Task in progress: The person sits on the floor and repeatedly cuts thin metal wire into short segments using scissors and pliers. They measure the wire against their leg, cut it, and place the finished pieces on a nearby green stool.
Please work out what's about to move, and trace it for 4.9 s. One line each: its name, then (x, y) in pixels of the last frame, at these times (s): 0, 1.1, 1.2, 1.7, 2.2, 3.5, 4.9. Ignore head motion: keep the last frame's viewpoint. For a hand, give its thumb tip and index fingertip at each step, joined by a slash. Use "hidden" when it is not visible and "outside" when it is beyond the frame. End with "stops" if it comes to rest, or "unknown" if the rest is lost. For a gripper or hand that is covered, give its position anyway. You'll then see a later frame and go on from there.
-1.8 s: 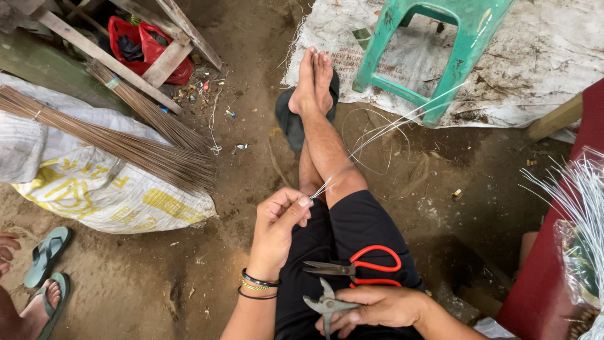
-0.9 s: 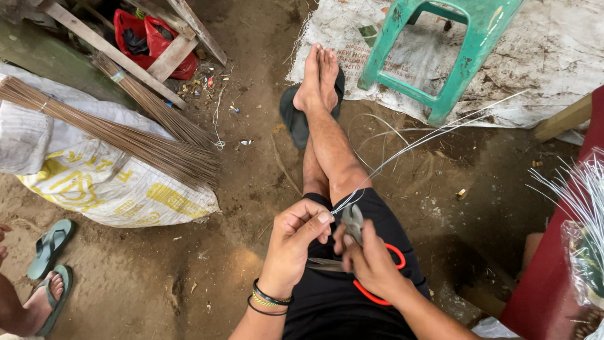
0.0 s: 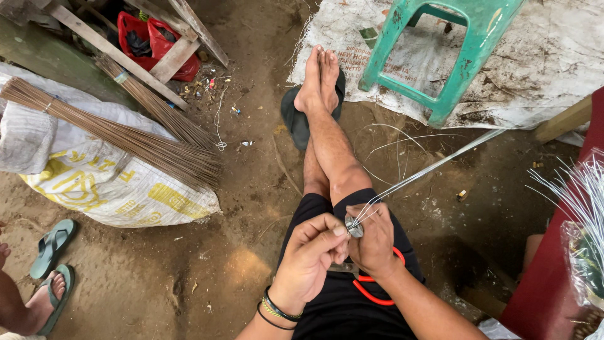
grey metal pliers: (355, 229) (356, 227) (356, 228) (358, 239) (364, 241) (352, 240) (352, 236)
long thin silver wire: (387, 193) (374, 195) (377, 194) (397, 211) (394, 205) (385, 200) (384, 200)
left hand: (338, 228)/(341, 237) (339, 231)/(342, 244) (341, 234)/(339, 248) (343, 245)/(342, 256) (352, 251)/(352, 266) (338, 238)/(333, 243) (340, 235)/(331, 237)
right hand: (347, 222)/(353, 210) (342, 228)/(351, 212) (346, 224)/(352, 213) (342, 235)/(350, 215) (350, 224)/(356, 214) (346, 246)/(347, 237) (345, 252)/(341, 229)

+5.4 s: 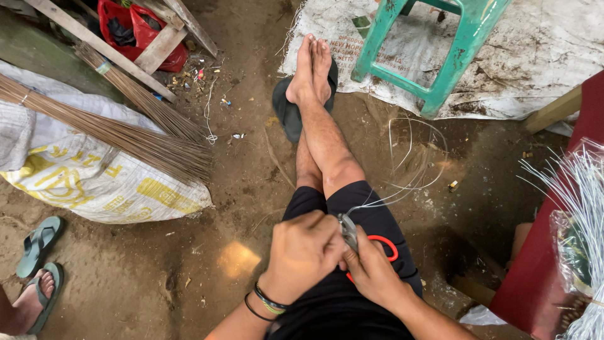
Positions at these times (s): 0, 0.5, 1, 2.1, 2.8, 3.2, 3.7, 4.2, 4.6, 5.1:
grey metal pliers: (349, 232) (325, 276) (339, 257) stops
long thin silver wire: (382, 200) (353, 203) (338, 212) (334, 208) (337, 207) (314, 200) (305, 204) (322, 216) (354, 229) (339, 192)
left hand: (338, 229)/(330, 233) (308, 200)/(314, 190) (324, 205)/(335, 208) (325, 197)/(326, 193) (333, 206)/(331, 193) (278, 189)/(273, 181) (233, 186)/(228, 180) (273, 200)/(268, 185) (354, 232)/(351, 224) (326, 205)/(331, 199)
right hand: (340, 246)/(338, 238) (337, 286)/(335, 267) (345, 222)/(345, 204) (344, 219)/(341, 215) (343, 217)/(340, 212) (351, 215)/(344, 210) (371, 221)/(367, 218) (370, 221)/(366, 220) (362, 232)/(360, 227) (386, 280)/(366, 255)

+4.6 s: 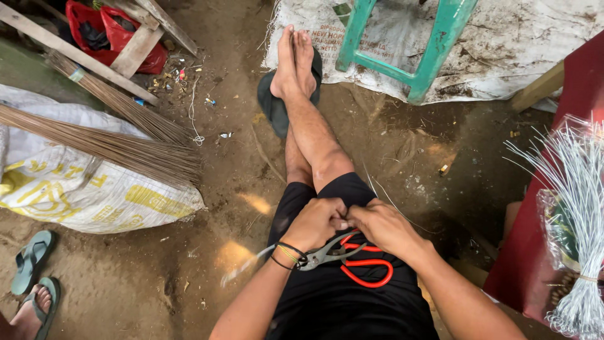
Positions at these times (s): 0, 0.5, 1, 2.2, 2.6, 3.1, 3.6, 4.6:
red-handled scissors: (350, 256) (350, 256) (362, 277) (377, 249) (360, 238) (361, 235) (362, 245) (351, 279)
long thin silver wire: (345, 221) (328, 184) (327, 185) (331, 184) (340, 206) (345, 213) (344, 235) (316, 197)
left hand: (345, 224)/(342, 216) (316, 198)/(321, 192) (314, 197)/(320, 190) (318, 201)/(324, 191) (329, 218)/(335, 208) (335, 226)/(341, 216) (335, 243)/(355, 216) (301, 213)/(317, 173)
right hand: (354, 223)/(351, 218) (379, 270)/(358, 245) (393, 283)/(366, 257) (372, 286)/(368, 260) (359, 259)/(350, 239) (349, 254)/(349, 237) (359, 263)/(359, 254) (366, 298)/(354, 264)

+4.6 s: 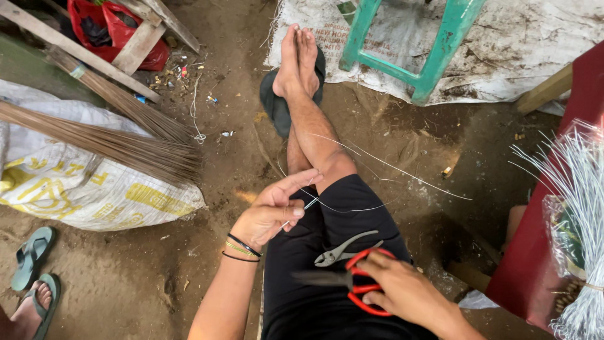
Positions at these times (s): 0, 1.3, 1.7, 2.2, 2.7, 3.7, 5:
long thin silver wire: (316, 198) (315, 205) (334, 207) (320, 207) (340, 141) (319, 138) (313, 191)
left hand: (301, 215)/(317, 175) (305, 180)/(309, 172) (317, 187)/(321, 178) (302, 197)/(305, 190) (322, 226)/(324, 204) (316, 235)/(317, 217) (198, 238)/(180, 191)
right hand: (366, 300)/(354, 266) outside (413, 180)/(417, 171) (437, 179)/(440, 159) (387, 211)/(382, 200) (368, 186)/(362, 178) (462, 178)/(459, 176)

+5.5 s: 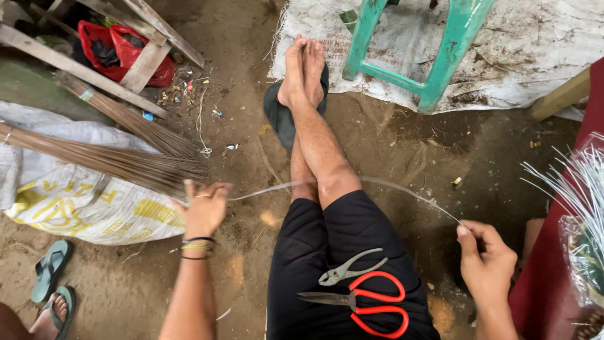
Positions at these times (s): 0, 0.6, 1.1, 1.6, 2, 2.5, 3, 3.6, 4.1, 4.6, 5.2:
long thin silver wire: (344, 179) (352, 213) (365, 152) (371, 157) (365, 167) (369, 154) (356, 149) (367, 181) (370, 223) (373, 237) (306, 122)
left hand: (218, 187)/(228, 184) (233, 221)/(239, 220) (227, 73)/(215, 60) (286, 107)/(284, 100) (289, 124)/(285, 110) (274, 90)/(270, 86) (253, 69)/(253, 68) (296, 111)/(296, 107) (307, 203)/(307, 202) (365, 250)/(362, 241) (339, 129)/(344, 121)
right hand: (464, 229)/(464, 223) (450, 231)/(451, 223) (448, 247)/(450, 237) (443, 247)/(445, 236) (437, 246)/(439, 236) (435, 248)/(435, 237) (433, 246)/(433, 235) (430, 247)/(429, 236) (437, 242)/(434, 232) (394, 236)/(383, 224) outside

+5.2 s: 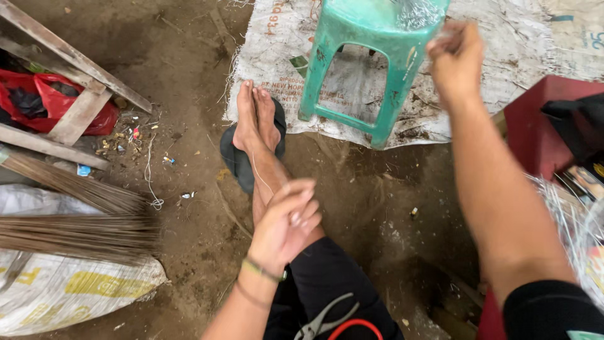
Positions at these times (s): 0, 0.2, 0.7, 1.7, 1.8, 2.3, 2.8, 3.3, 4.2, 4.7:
long thin silver wire: (269, 189) (312, 136) (323, 164) (358, 285) (363, 295) outside (260, 319) outside (261, 332) outside
left hand: (305, 195)/(309, 185) (328, 142)/(338, 134) (336, 172)/(344, 168) (350, 305)/(345, 303) (353, 321)/(349, 319) outside (267, 338)/(266, 311) outside outside outside/(266, 333)
right hand: (432, 48)/(442, 31) (441, 18)/(448, 6) (444, 11)/(445, 9) (369, 285)/(370, 281) (366, 290)/(366, 287) (476, 335)/(472, 321) outside/(339, 337) outside/(299, 323) outside/(295, 329) outside/(303, 338)

